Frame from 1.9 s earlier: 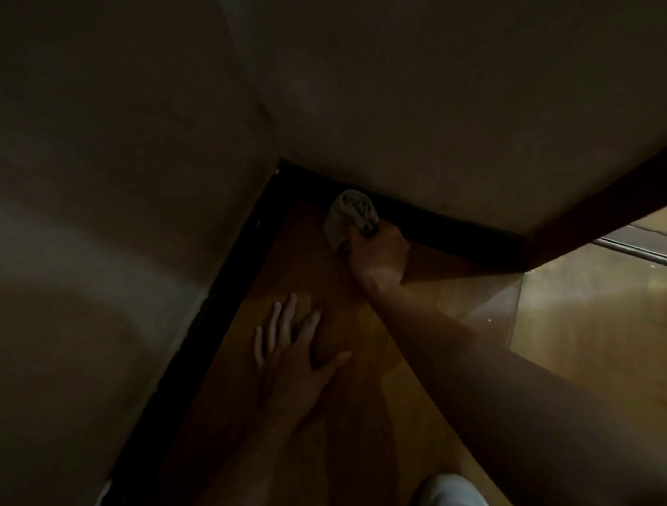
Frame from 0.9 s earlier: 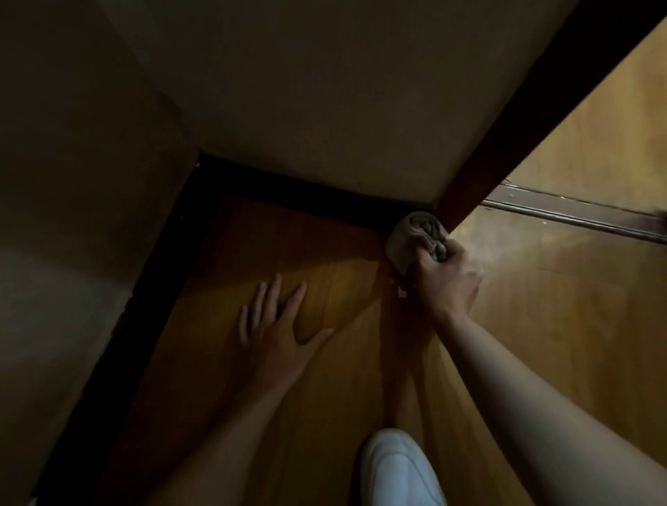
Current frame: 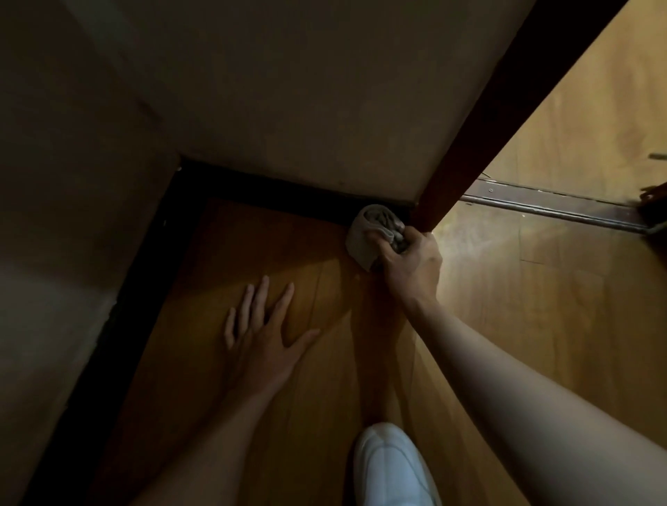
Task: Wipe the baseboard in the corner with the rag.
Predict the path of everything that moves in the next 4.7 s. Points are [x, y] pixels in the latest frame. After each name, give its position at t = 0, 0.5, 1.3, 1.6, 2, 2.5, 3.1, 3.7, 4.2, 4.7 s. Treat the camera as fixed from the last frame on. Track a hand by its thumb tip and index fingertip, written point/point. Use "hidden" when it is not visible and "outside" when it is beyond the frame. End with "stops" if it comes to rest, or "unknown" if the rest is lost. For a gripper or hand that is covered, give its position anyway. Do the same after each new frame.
folded gray rag: [374, 235] [329, 221] [361, 229] [313, 217] [380, 233] [401, 237] [343, 224] [394, 236] [366, 194] hidden
left hand: [316, 329]/[286, 282] [315, 326]/[287, 283] [315, 327]/[285, 284] [314, 325]/[287, 289] [313, 326]/[284, 284] [316, 328]/[287, 283] [315, 327]/[287, 285] [314, 329]/[287, 281] [264, 279]/[235, 219] unknown
right hand: [374, 231]/[392, 230] [327, 215]/[347, 218] [369, 228]/[378, 238] [315, 214]/[332, 219] [385, 232]/[396, 237] [409, 240]/[419, 242] [349, 223]/[362, 231] [401, 237]/[414, 239] [375, 173]/[372, 195] unknown

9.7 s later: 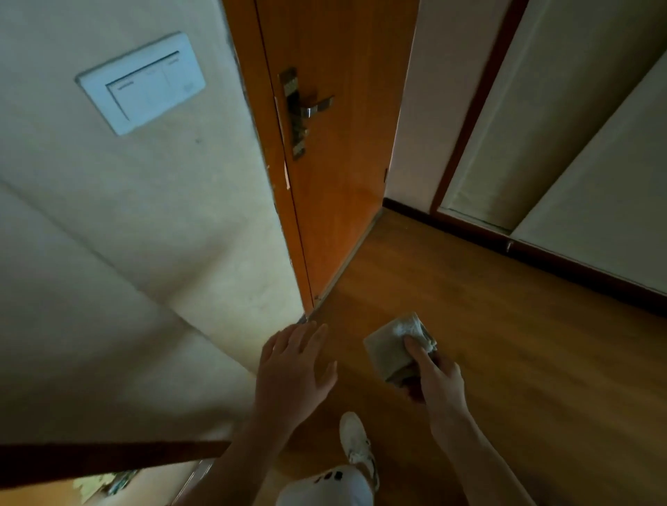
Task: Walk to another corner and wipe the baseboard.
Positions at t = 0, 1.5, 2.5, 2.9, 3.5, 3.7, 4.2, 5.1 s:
folded gray rag: [399, 347] [310, 323] [293, 418] [293, 427] [285, 429] [283, 432] [266, 444] [270, 432]
left hand: [335, 365]/[321, 332] [338, 413]/[301, 432] [325, 452]/[304, 465] [312, 452]/[292, 461] [307, 452]/[291, 457] stops
right hand: [405, 341]/[403, 356] [307, 316]/[318, 322] [292, 416]/[294, 414] [293, 427]/[295, 424] [284, 429]/[282, 424] [283, 433]/[278, 426] [268, 443]/[269, 438] [270, 432]/[274, 426]

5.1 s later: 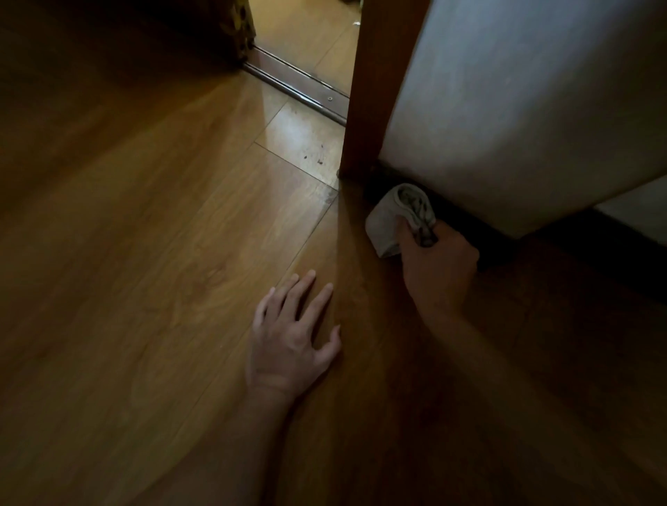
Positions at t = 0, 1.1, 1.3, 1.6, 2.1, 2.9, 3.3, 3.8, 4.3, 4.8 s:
folded gray rag: [399, 218] [436, 243] [412, 229] [415, 230] [456, 253] [483, 270] [406, 222] [419, 234] [548, 291] [580, 249]
left hand: [336, 328]/[324, 286] [349, 343]/[353, 293] [356, 344]/[357, 296] [355, 345]/[357, 297] [356, 347]/[357, 298] [357, 347]/[357, 298] [364, 347]/[363, 300] [359, 349]/[360, 303] [419, 352]/[421, 297] [464, 373]/[447, 309]
right hand: [402, 216]/[410, 231] [441, 245]/[449, 262] [418, 229]/[422, 251] [420, 229]/[428, 251] [459, 255]/[473, 286] [487, 275]/[497, 296] [411, 220]/[418, 245] [422, 232]/[433, 257] [557, 298]/[563, 304] [589, 253]/[592, 261]

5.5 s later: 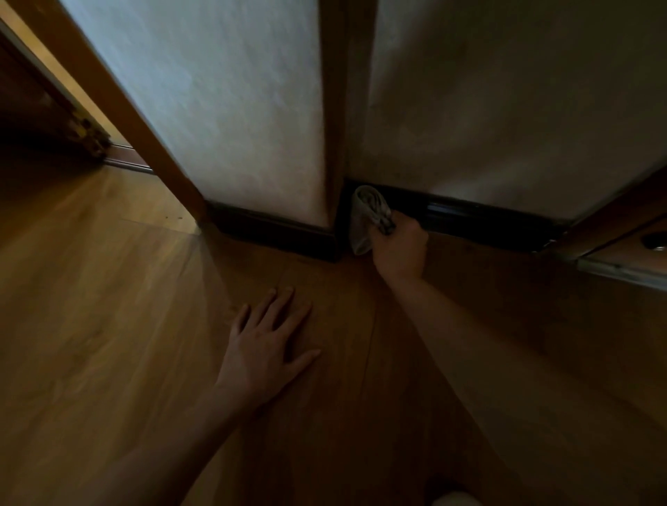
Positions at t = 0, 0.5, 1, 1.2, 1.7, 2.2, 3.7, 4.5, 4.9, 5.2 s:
folded gray rag: [369, 218] [367, 216] [364, 220] [357, 247] [374, 218] [376, 219] [424, 229] [389, 223] [441, 233] [441, 235]
left hand: [319, 349]/[308, 301] [314, 351]/[306, 301] [314, 351]/[307, 302] [310, 351]/[303, 305] [311, 351]/[305, 304] [312, 351]/[305, 305] [324, 341]/[314, 297] [328, 337]/[317, 294] stops
right hand: [372, 224]/[376, 218] [372, 220]/[377, 212] [363, 227]/[364, 220] [355, 254]/[356, 242] [381, 221]/[388, 224] [381, 219]/[392, 227] [429, 230]/[437, 246] [392, 222]/[404, 238] [451, 234]/[452, 253] [450, 238]/[451, 254]

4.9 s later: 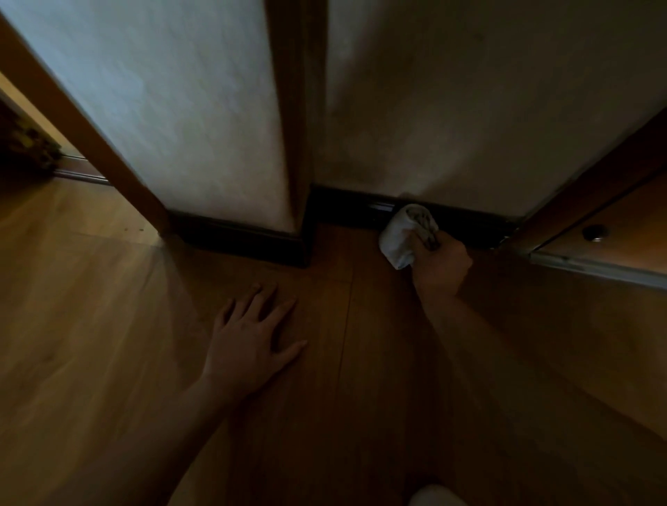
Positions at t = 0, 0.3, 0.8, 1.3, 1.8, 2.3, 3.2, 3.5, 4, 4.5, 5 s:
folded gray rag: [406, 235] [407, 236] [411, 232] [426, 238] [473, 245] [495, 250] [394, 232] [393, 231] [452, 241] [469, 245] [462, 242]
left hand: [304, 340]/[291, 302] [304, 340]/[292, 301] [306, 338]/[291, 301] [318, 342]/[303, 308] [335, 334]/[322, 302] [342, 329]/[327, 298] [331, 339]/[318, 310] [338, 338]/[323, 308] [348, 348]/[330, 321] [360, 340]/[343, 300] [362, 340]/[342, 307]
right hand: [416, 235]/[418, 253] [415, 239]/[416, 254] [418, 229]/[419, 246] [436, 235]/[440, 246] [483, 242]/[495, 244] [507, 247]/[512, 252] [400, 229]/[406, 246] [400, 232]/[407, 244] [460, 240]/[465, 246] [476, 241]/[484, 250] [470, 242]/[476, 246]

